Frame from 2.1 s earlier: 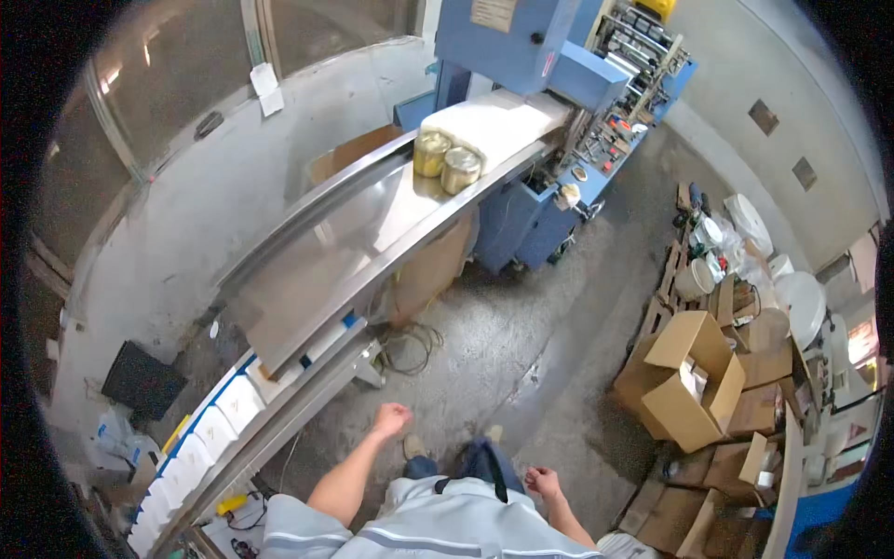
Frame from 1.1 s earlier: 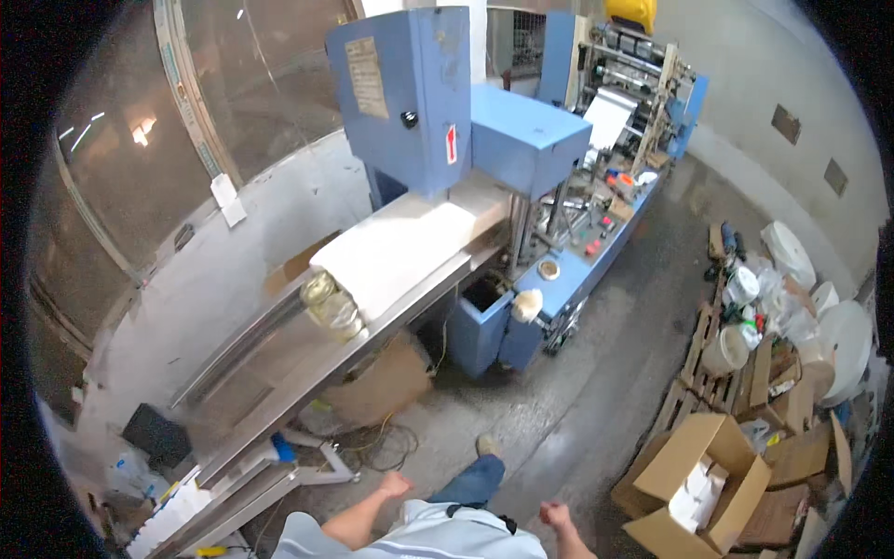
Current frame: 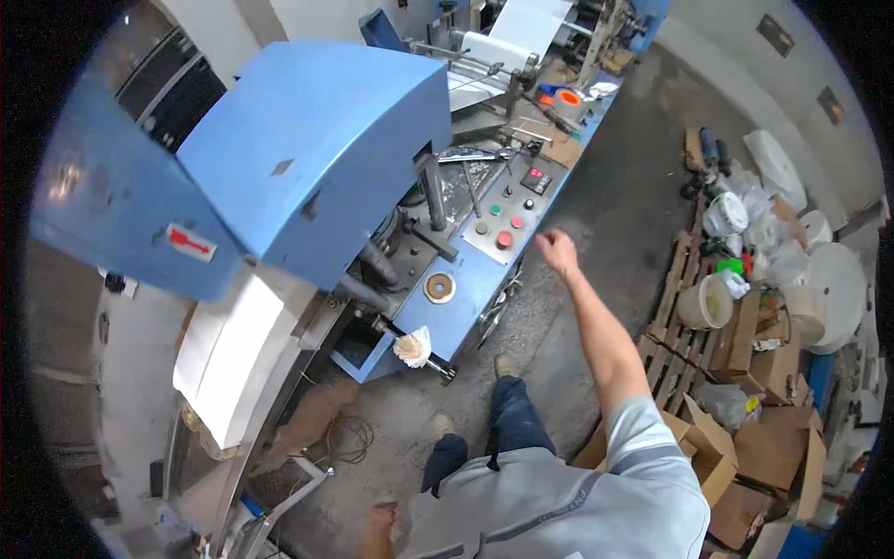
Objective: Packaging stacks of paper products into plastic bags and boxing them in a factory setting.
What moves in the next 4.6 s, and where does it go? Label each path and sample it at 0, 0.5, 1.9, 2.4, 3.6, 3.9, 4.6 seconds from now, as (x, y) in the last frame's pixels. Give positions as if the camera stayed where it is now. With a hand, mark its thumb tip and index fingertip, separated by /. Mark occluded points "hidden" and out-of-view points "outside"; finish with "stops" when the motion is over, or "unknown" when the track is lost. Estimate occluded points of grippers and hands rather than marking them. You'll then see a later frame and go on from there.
left hand: (397, 502)/(401, 501) (449, 469)/(450, 468) (456, 453)/(457, 455) (455, 454)/(458, 452) (455, 451)/(454, 452) (440, 450)/(444, 446) (192, 283)/(199, 275)
right hand: (542, 237)/(548, 238) (526, 209)/(534, 207) (530, 211)/(531, 211) (529, 211)/(528, 211) (529, 216)/(527, 215) (539, 206)/(536, 193) (332, 308)/(345, 284)

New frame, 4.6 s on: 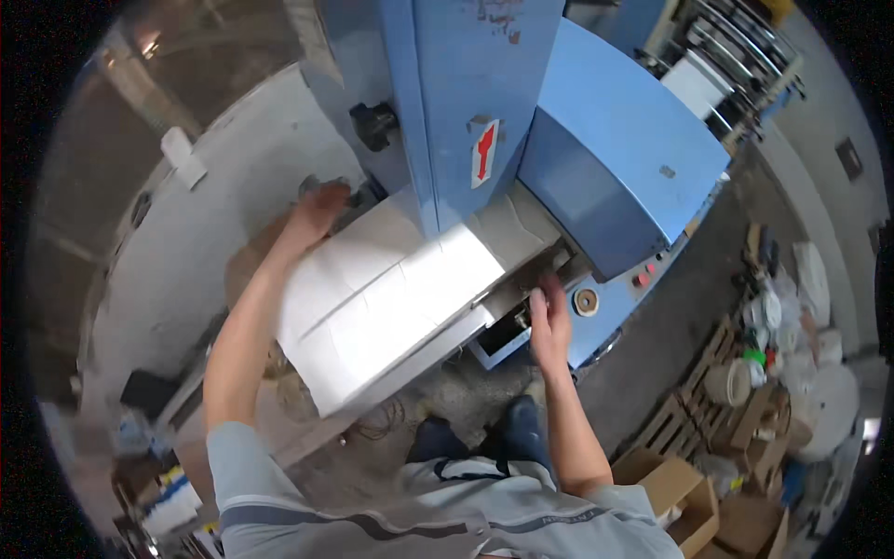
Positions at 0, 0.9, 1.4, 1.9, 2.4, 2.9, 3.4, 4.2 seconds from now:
double row of white folded paper napkins: (388, 298) (407, 268) (404, 268) (401, 268) (391, 274) (384, 281) (376, 286) (367, 295)
left hand: (346, 197)/(351, 192) (443, 171)/(446, 167) (447, 175)/(449, 168) (442, 178)/(445, 170) (435, 179)/(440, 170) (436, 179)/(441, 169) (431, 178)/(436, 167) (423, 181)/(428, 167)
right hand: (540, 295)/(550, 276) (545, 234)/(561, 235) (545, 240)/(560, 234) (535, 242)/(557, 238) (528, 243)/(556, 240) (525, 248)/(551, 244) (518, 251)/(534, 245) (509, 260)/(521, 257)

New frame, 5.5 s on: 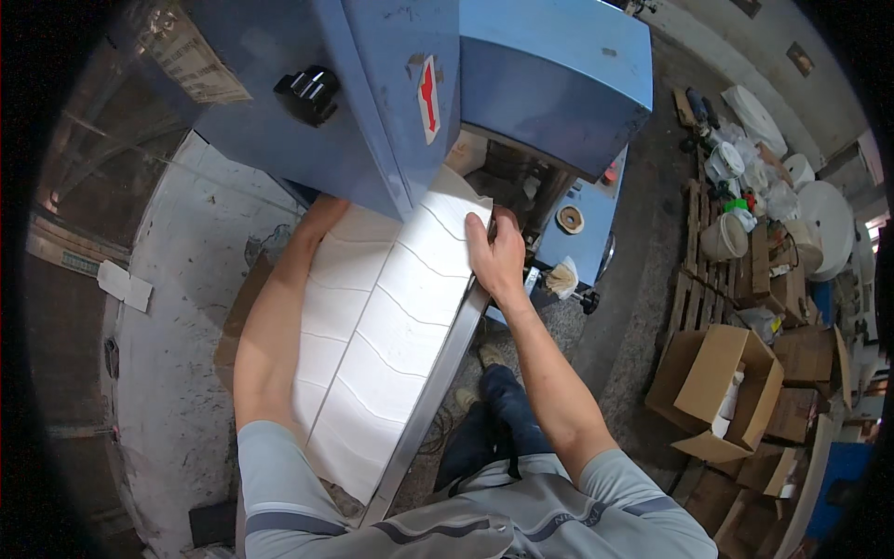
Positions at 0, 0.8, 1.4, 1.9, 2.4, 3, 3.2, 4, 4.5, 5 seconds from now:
double row of white folded paper napkins: (358, 330) (355, 331) (352, 338) (348, 352) (340, 381) (324, 417) (321, 417) (334, 416) (324, 410) (303, 440)
left hand: (361, 182)/(354, 169) (362, 192)/(356, 182) (364, 196)/(363, 196) (362, 213)/(359, 217) (329, 269)/(334, 269) (300, 321)/(306, 327) (314, 319)/(313, 313) (377, 329)/(369, 330) (367, 341)/(362, 343) (352, 352)/(351, 346)
right hand: (478, 220)/(490, 205) (474, 228)/(487, 220) (470, 238)/(484, 230) (463, 263)/(477, 251) (427, 329)/(440, 281) (396, 409)/(396, 361) (388, 395)/(393, 352) (410, 380)/(409, 325) (619, 279)/(616, 266) (609, 175)/(613, 171)

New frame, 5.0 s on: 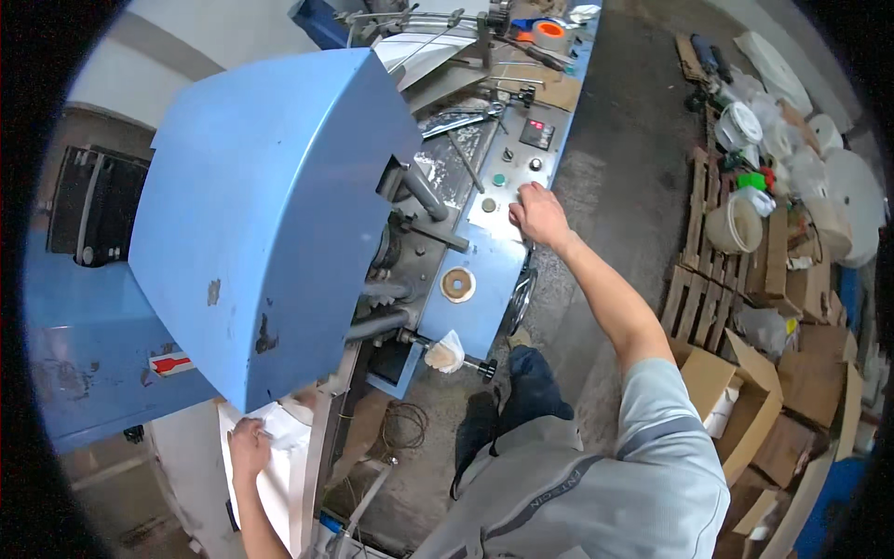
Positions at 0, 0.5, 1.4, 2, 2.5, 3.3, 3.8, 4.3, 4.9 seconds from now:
left hand: (265, 436)/(265, 429) (274, 437)/(267, 429) (275, 424)/(259, 410) (276, 422)/(262, 408) (273, 423)/(262, 412) (272, 422)/(262, 411) (273, 420)/(264, 409) (273, 421)/(261, 407) (266, 553)/(269, 553)
right hand: (518, 207)/(527, 197) (542, 248)/(548, 235) (571, 352)/(573, 352) (559, 355)/(560, 353) (558, 360)/(559, 358) (546, 357)/(550, 358) (526, 369)/(527, 363) (266, 424)/(265, 399) (247, 402)/(263, 368)

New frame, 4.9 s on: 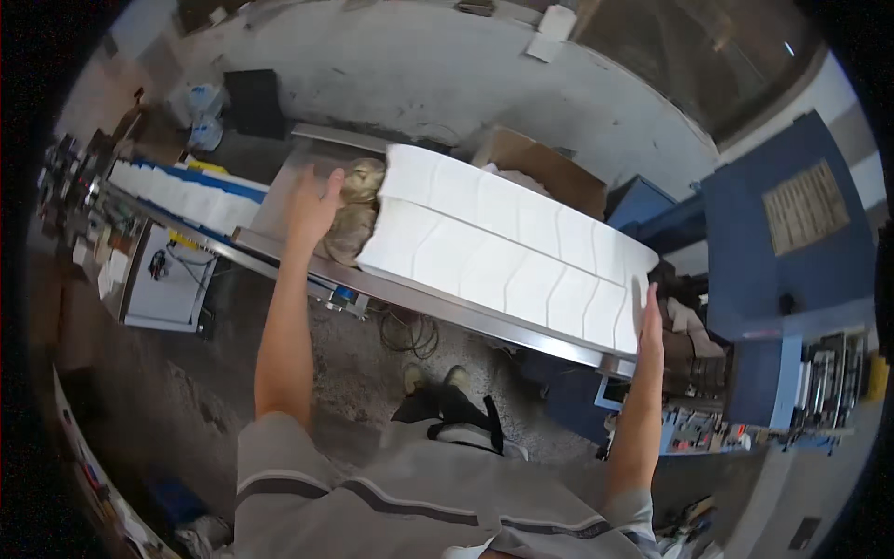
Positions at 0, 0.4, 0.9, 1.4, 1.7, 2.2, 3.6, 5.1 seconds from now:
double row of white folded paper napkins: (508, 245) (496, 242) (487, 238) (499, 241) (501, 241) (495, 241) (484, 232) (544, 254)
yellowish tape-wrapped cylindrical weight: (362, 182) (361, 184) (343, 174) stops
silvery tape-wrapped cylindrical weight: (349, 232) (343, 233) (320, 221) (313, 216) (313, 216) (312, 217) (329, 212) hidden
left hand: (345, 174)/(321, 170) (350, 188)/(347, 185) (334, 184)/(329, 177) (303, 175)/(296, 161) (307, 180)/(299, 163) (311, 202)/(305, 184) (341, 221)/(324, 195) (471, 212)/(471, 182)
right hand: (654, 283)/(649, 287) (642, 280)/(633, 283) (627, 272)/(613, 272) (655, 289)/(629, 277) (655, 286)/(627, 273) (645, 280)/(616, 274) (651, 279)/(639, 273) (652, 301)/(635, 288)

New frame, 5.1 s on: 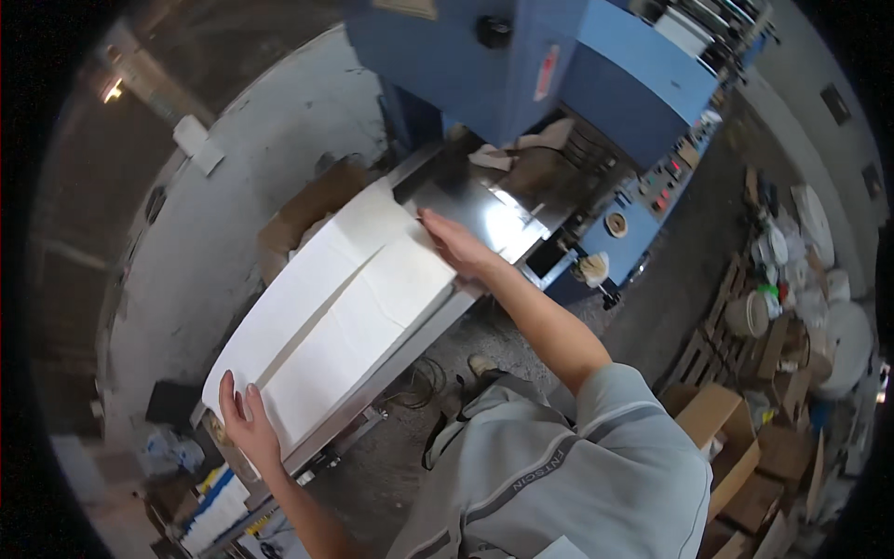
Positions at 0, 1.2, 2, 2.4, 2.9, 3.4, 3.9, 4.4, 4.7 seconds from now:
double row of white folded paper napkins: (332, 307) (315, 321) (326, 305) stops
roll of beige packing tape: hidden hidden outside outside outside outside outside outside (394, 516)
left hand: (251, 390)/(233, 374) (336, 335)/(322, 313) (299, 551)/(301, 548) outside/(305, 558) outside outside outside/(344, 554) (486, 503)/(494, 471) (510, 254)/(500, 249)
right hand: (427, 215)/(419, 214) (413, 226)/(412, 203) (416, 199)/(446, 192) (438, 193)/(464, 185) (256, 367)/(257, 346) (326, 509)/(331, 496) outside/(353, 553) (469, 510)/(500, 461) (504, 439)/(524, 390)

